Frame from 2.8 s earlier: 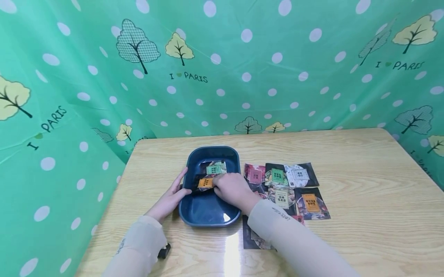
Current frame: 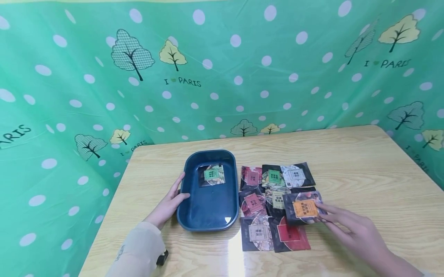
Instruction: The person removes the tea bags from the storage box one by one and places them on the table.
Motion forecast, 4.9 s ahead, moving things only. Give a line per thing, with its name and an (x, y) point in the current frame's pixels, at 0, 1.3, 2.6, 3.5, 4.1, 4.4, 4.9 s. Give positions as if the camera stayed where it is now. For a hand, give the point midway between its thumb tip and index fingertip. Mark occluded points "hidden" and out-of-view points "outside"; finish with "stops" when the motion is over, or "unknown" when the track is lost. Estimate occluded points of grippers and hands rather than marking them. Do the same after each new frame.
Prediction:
black tea bag with orange label: (303, 208) (317, 228) (316, 229) hidden hidden (319, 227) (319, 227)
right hand: (317, 220) (330, 244) (324, 229) (263, 203) (224, 196) (219, 196) (216, 189)

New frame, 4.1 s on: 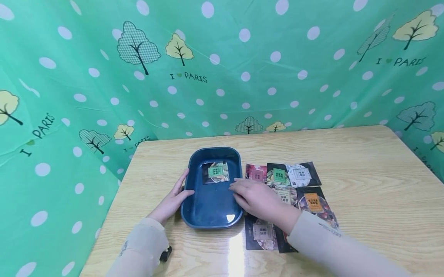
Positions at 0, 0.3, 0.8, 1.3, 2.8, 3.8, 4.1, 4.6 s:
black tea bag with green label: (216, 172) (216, 172) (216, 172) (215, 172) (212, 181) (212, 185) (213, 186) (212, 189)
right hand: (229, 194) (223, 194) (220, 187) (216, 184) (214, 192) (218, 194) (219, 193) (216, 187)

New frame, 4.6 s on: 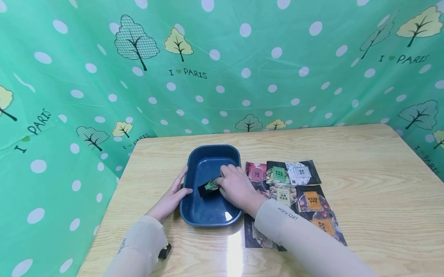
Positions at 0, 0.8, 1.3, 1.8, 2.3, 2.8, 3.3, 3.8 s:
black tea bag with green label: (211, 187) (210, 187) (212, 183) (222, 176) (258, 170) (298, 174) (329, 181) (338, 195)
right hand: (215, 186) (213, 181) (215, 175) (228, 166) (258, 162) (302, 160) (334, 169) (345, 184)

